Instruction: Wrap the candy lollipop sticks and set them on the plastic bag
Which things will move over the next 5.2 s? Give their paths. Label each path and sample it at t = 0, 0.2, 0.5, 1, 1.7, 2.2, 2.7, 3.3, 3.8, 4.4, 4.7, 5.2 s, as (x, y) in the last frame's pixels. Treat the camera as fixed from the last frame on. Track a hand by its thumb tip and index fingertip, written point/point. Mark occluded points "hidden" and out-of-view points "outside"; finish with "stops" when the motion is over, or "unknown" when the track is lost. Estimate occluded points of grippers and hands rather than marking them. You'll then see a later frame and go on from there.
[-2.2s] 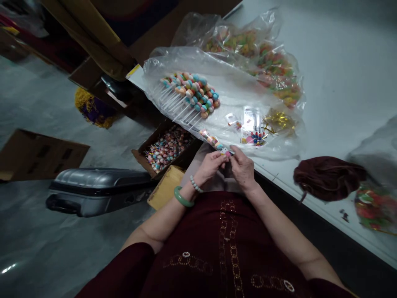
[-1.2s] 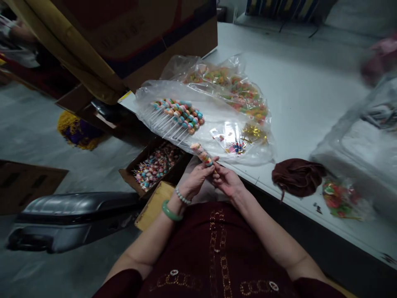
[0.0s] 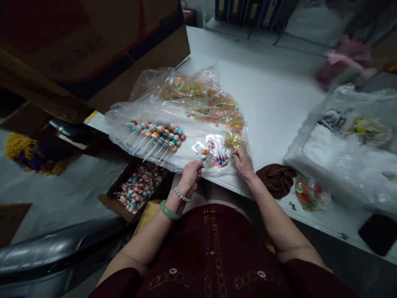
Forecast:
wrapped pastel candy skewer: (205, 152) (211, 153) (240, 151) (233, 149) (204, 155) (200, 155) (215, 179) (192, 152) (183, 183) hidden hidden hidden
clear printed candy wrapper: hidden hidden hidden hidden hidden hidden hidden hidden hidden (209, 158) (210, 156) (196, 162)
gold twist tie: (233, 152) (237, 152) (230, 161) (230, 159) (207, 162) (203, 164) (194, 164) (181, 166) hidden hidden hidden hidden
left hand: (204, 160)/(201, 168) (212, 158)/(208, 166) (235, 164)/(230, 168) unknown
right hand: (233, 155)/(232, 157) (240, 149)/(241, 151) (226, 165)/(225, 165) (229, 163)/(227, 162) (210, 164)/(205, 165) (207, 165)/(203, 164) (200, 185)/(200, 180) (182, 162)/(184, 172) (182, 182)/(185, 188) (213, 156)/(212, 158) (212, 156)/(212, 151) (198, 162)/(200, 159)

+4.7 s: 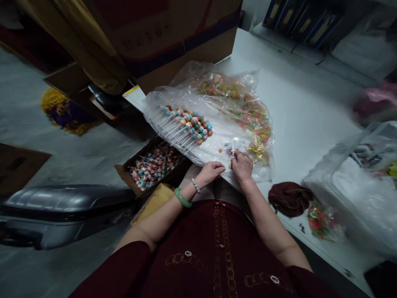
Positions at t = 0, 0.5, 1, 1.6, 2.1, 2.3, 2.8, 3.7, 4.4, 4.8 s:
pastel candy skewer: hidden hidden hidden (188, 128) (213, 152) (221, 156) (230, 159) (214, 164) (214, 158) (211, 154)
clear printed candy wrapper: (232, 157) (223, 160) (199, 160) (158, 153) (183, 148) (195, 145) (208, 144) (206, 155) (207, 151) (208, 148)
left hand: (226, 169)/(226, 172) (223, 153)/(223, 158) (200, 155)/(203, 158) (160, 149)/(165, 152) (182, 145)/(181, 146) (193, 143)/(193, 144) (207, 141)/(207, 145) (208, 145)/(207, 149) stops
right hand: (235, 158)/(234, 153) (225, 161)/(227, 159) (199, 155)/(207, 163) (180, 131)/(181, 137) (225, 168)/(226, 165) (236, 176)/(235, 171) (247, 180)/(242, 175) (228, 182)/(228, 178) (224, 170)/(223, 173) (214, 169)/(216, 171)

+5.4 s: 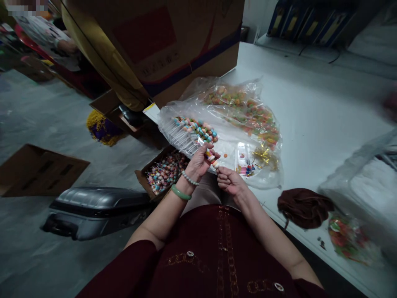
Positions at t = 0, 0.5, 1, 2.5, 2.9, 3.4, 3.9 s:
left hand: (212, 142)/(211, 148) (212, 143)/(213, 150) (215, 148)/(216, 153) (210, 142)/(212, 147) (212, 146)/(214, 153) (200, 141)/(201, 144) (201, 143)/(201, 145)

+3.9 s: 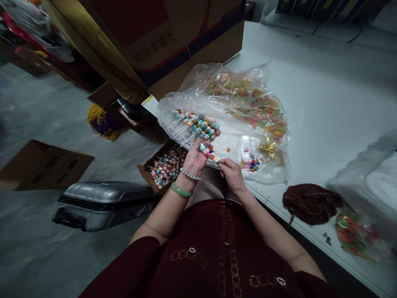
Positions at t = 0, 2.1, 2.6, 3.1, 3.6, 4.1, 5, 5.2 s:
pastel candy skewer: (210, 154) (209, 152) (219, 160) (236, 159) (229, 155) (237, 157) (231, 150) (239, 148)
clear printed candy wrapper: (208, 151) (207, 150) (218, 158) (237, 158) (229, 153) (238, 156) (231, 148) (239, 146)
gold twist tie: hidden hidden hidden hidden (269, 156) (242, 161) (255, 158) (235, 159)
left hand: (202, 138)/(203, 140) (223, 158)/(226, 159) (229, 171)/(228, 172) (228, 168)/(224, 174) (225, 163)/(221, 169) (232, 164)/(227, 170) (230, 155)/(227, 162) (233, 156)/(230, 164)
right hand: (219, 165)/(217, 167) (219, 168)/(216, 164) (227, 172)/(229, 173) (246, 157)/(243, 161) (267, 163)/(262, 161) (246, 162)/(242, 162) (255, 165)/(250, 158) (239, 163)/(238, 162)

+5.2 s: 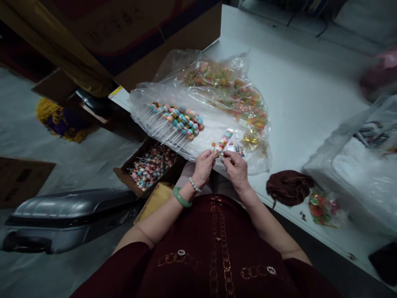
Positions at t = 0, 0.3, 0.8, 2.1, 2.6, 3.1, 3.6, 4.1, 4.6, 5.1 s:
pastel candy skewer: (224, 142) (223, 142) (218, 143) (224, 148) (191, 186) hidden hidden hidden hidden hidden
pastel candy skewer with green gummy: hidden hidden hidden hidden hidden hidden (181, 135) (215, 150) (253, 160) (235, 149)
clear printed candy wrapper: (225, 140) (223, 141) (218, 141) (228, 146) (194, 186) hidden hidden hidden hidden hidden
clear printed candy wrapper: hidden hidden hidden hidden hidden hidden hidden hidden (231, 150) (220, 157)
left hand: (219, 151)/(216, 159) (219, 152)/(216, 161) (214, 150)/(210, 161) (203, 155)/(213, 160) (190, 192)/(192, 188) (163, 160)/(166, 161) (170, 135)/(174, 139) (217, 170)/(215, 176) (229, 144)/(226, 147) (220, 152)/(215, 154)
right hand: (225, 158)/(224, 156) (219, 154)/(221, 158) (215, 159)/(218, 161) (206, 157)/(210, 167) (192, 186)/(197, 189) (191, 158)/(190, 159) (196, 160)/(196, 162) (219, 162)/(217, 166) (255, 176)/(250, 178) (233, 165)/(231, 164)

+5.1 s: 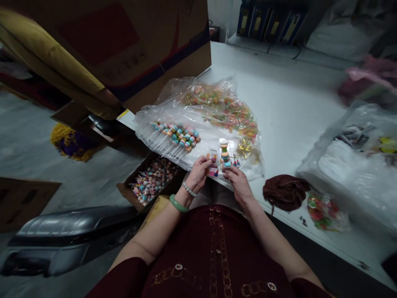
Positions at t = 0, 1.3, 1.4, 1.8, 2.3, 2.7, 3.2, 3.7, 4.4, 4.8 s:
pastel candy skewer with green gummy: (226, 156) (219, 150) (219, 149) (213, 164) (213, 149) (220, 147) (217, 145) (221, 159) (214, 164) (214, 164)
clear printed candy wrapper: (213, 166) (206, 165) (206, 164) (194, 155) (201, 161) (204, 162) (205, 162) (199, 155) (196, 153) (192, 154)
left hand: (213, 161)/(209, 163) (207, 158)/(204, 162) (204, 157)/(202, 161) (189, 152)/(190, 155) (204, 157)/(202, 159) (202, 153)/(203, 161) (208, 156)/(206, 162) (193, 152)/(194, 154) (189, 151)/(189, 152) (186, 150)/(185, 150)
right hand: (226, 171)/(224, 171) (212, 162)/(213, 166) (213, 163)/(214, 166) (221, 177)/(218, 178) (208, 164)/(210, 163) (211, 160)/(213, 160) (208, 159)/(211, 160) (224, 170)/(226, 179) (224, 176)/(220, 175) (225, 176)/(221, 176)

